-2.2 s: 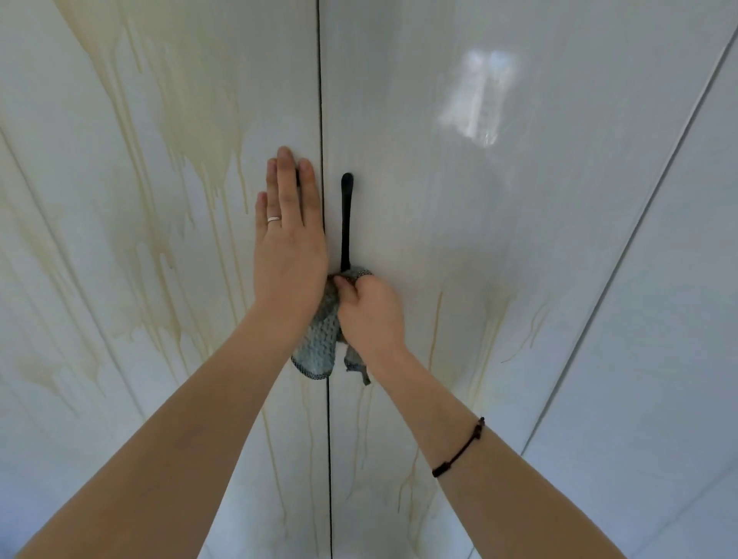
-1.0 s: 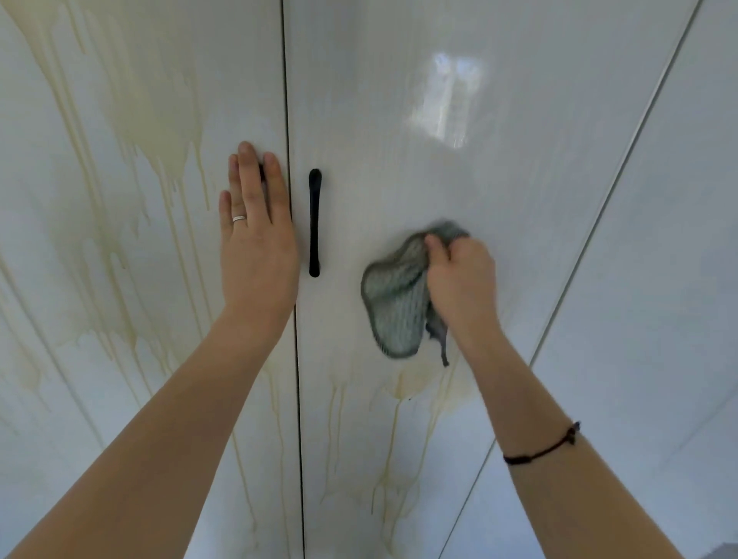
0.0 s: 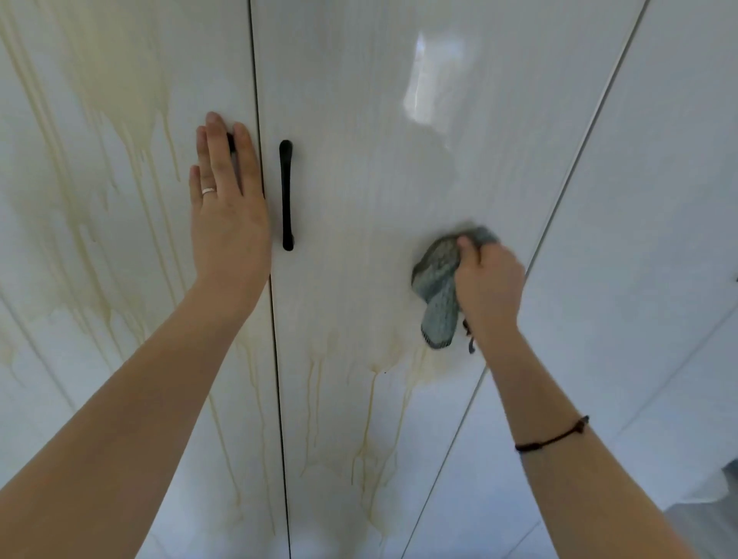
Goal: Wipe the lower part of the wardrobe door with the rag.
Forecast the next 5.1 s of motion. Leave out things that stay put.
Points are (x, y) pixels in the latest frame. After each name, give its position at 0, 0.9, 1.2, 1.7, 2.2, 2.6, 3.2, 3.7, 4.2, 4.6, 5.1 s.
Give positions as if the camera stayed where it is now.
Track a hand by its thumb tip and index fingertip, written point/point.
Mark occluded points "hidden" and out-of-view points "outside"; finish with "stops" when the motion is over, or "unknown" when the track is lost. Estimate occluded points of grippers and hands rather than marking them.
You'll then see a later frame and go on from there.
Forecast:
gray-green cleaning rag: (443, 277) (434, 344) (494, 244) (461, 375) (441, 397) (459, 305) (470, 377) (477, 274) (399, 262) (413, 282) (414, 308)
left hand: (229, 195)/(223, 124) (226, 192)/(220, 126) (228, 187)/(219, 129) (228, 188)/(218, 129) (228, 185)/(217, 127) (250, 208)/(246, 174) (302, 227)/(217, 186) (285, 231)/(230, 209) (290, 227)/(239, 209) (290, 228)/(237, 211) (286, 222)/(229, 217)
right hand: (465, 235)/(466, 269) (463, 314)/(459, 347) (543, 206)/(528, 237) (479, 344)/(487, 376) (454, 365)/(463, 395) (457, 280)/(482, 305) (471, 357)/(484, 369) (505, 243)/(518, 242) (405, 267)/(404, 261) (393, 282)/(405, 297) (408, 261)/(415, 276)

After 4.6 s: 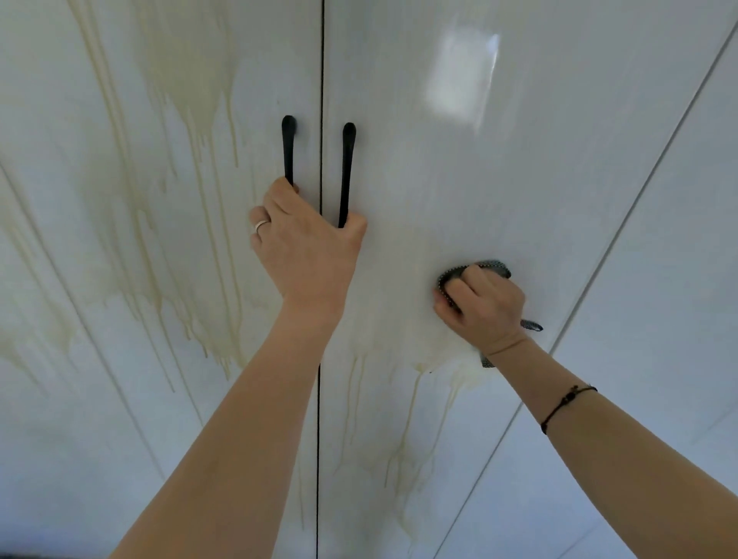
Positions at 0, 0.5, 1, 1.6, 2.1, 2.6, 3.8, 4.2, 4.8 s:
gray-green cleaning rag: (469, 277) (470, 305) (412, 372) (357, 384) (369, 345) (457, 351) (449, 388) (421, 449) (449, 441)
left hand: (347, 216)/(293, 197) (342, 209)/(284, 204) (338, 278)/(300, 240) (291, 294)/(306, 253) (285, 294)/(306, 256) (301, 304)/(305, 262) (299, 328)/(307, 293) (305, 332)/(305, 297) (305, 340)/(305, 307)
right hand: (447, 276)/(460, 292) (467, 253)/(474, 270) (417, 333)/(419, 345) (318, 337)/(330, 343) (356, 295)/(363, 307) (478, 320)/(477, 334) (445, 350)/(453, 351) (424, 402)/(429, 415) (470, 409)/(470, 422)

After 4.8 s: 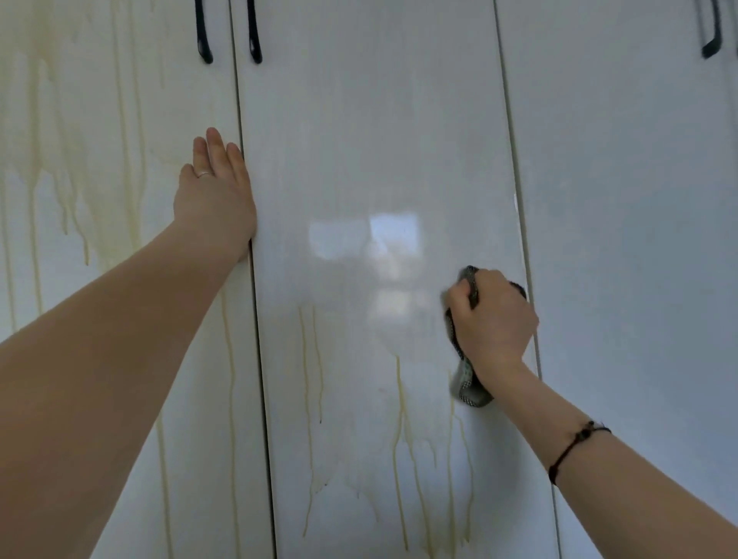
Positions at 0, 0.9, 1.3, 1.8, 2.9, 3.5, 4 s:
gray-green cleaning rag: (465, 357) (409, 419) (388, 417) (330, 329) (396, 321) (296, 443) (331, 475)
left hand: (230, 216)/(223, 143) (224, 282)/(222, 197) (225, 279)/(223, 196) (217, 279)/(224, 196) (220, 281)/(226, 197) (232, 412)/(249, 328) (234, 447)/(243, 367)
right hand: (467, 285)/(476, 306) (364, 333)/(380, 347) (370, 322)/(380, 343) (306, 233)/(313, 250) (359, 252)/(373, 266) (256, 473)/(267, 483) (277, 371)/(291, 386)

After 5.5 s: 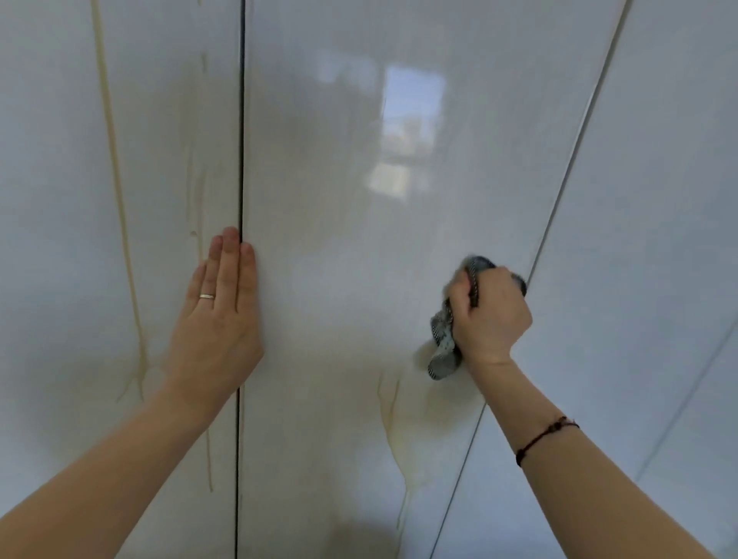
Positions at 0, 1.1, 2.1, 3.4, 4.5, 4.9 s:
gray-green cleaning rag: (451, 323) (335, 226) (283, 345) (394, 368) (445, 404) (451, 415)
left hand: (232, 301)/(231, 246) (213, 324)/(226, 272) (214, 469)/(223, 395) (230, 470)/(229, 394) (242, 477)/(230, 414) (234, 483)/(233, 414)
right hand: (467, 270)/(472, 293) (331, 132)/(346, 160) (241, 286)/(265, 291) (425, 323)/(426, 338) (438, 395)/(459, 397) (454, 408)/(468, 414)

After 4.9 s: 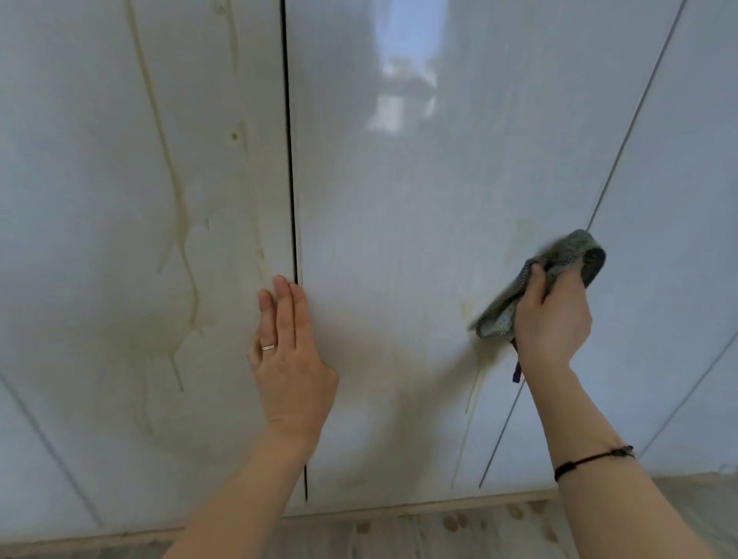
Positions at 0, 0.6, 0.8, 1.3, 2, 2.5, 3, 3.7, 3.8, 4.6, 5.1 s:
gray-green cleaning rag: (534, 278) (421, 290) (532, 313) (398, 341) (410, 315) (458, 320) (467, 320) (348, 368) (359, 357) (542, 212) (424, 411)
left hand: (300, 363)/(289, 290) (303, 368)/(294, 294) (301, 366)/(291, 292) (302, 372)/(291, 292) (310, 370)/(292, 290) (308, 368)/(293, 291) (313, 363)/(290, 291) (294, 379)/(293, 294) (289, 381)/(294, 294) (291, 385)/(296, 299) (293, 369)/(292, 297)
right hand: (542, 264)/(552, 276) (426, 286)/(428, 265) (538, 305)/(538, 323) (400, 335)/(404, 326) (407, 340)/(403, 324) (469, 315)/(466, 319) (487, 273)/(486, 291) (351, 369)/(354, 359) (361, 355)/(363, 347) (554, 182)/(558, 203) (410, 435)/(423, 432)

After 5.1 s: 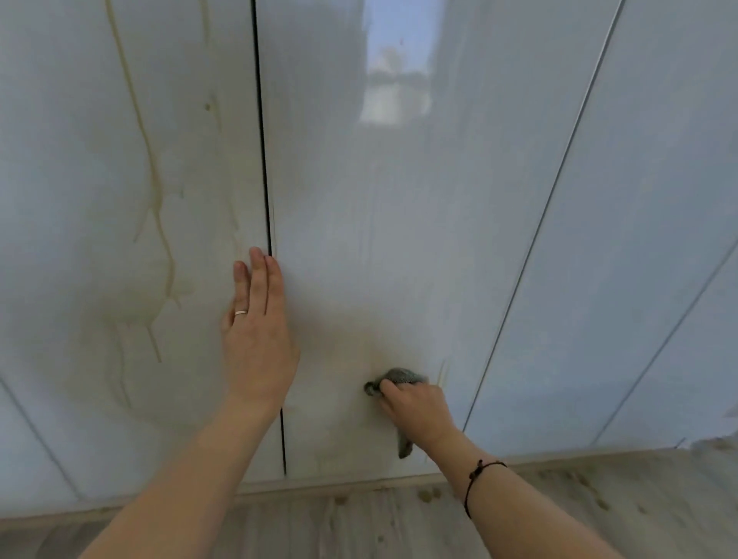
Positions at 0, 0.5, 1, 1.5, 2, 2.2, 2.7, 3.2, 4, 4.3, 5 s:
gray-green cleaning rag: (398, 384) (344, 413) (275, 314) (280, 386) (311, 453) (334, 485) (257, 462) (293, 455) (332, 474) (288, 497) (341, 482)
left hand: (268, 338)/(267, 268) (244, 384)/(260, 314) (239, 380)/(236, 393) (235, 390)/(256, 386) (256, 408)/(266, 400) (262, 402)/(253, 405) (252, 408)/(246, 407) (255, 399)/(248, 395) (262, 393)/(262, 394) stops
right hand: (384, 407)/(396, 402) (333, 394)/(346, 396) (286, 270)/(303, 298) (270, 340)/(283, 365) (285, 416)/(299, 429) (309, 454)/(324, 464) (258, 424)/(267, 436) (286, 416)/(296, 428) (326, 469)/(335, 469) (293, 473)/(298, 477) (339, 453)/(341, 461)

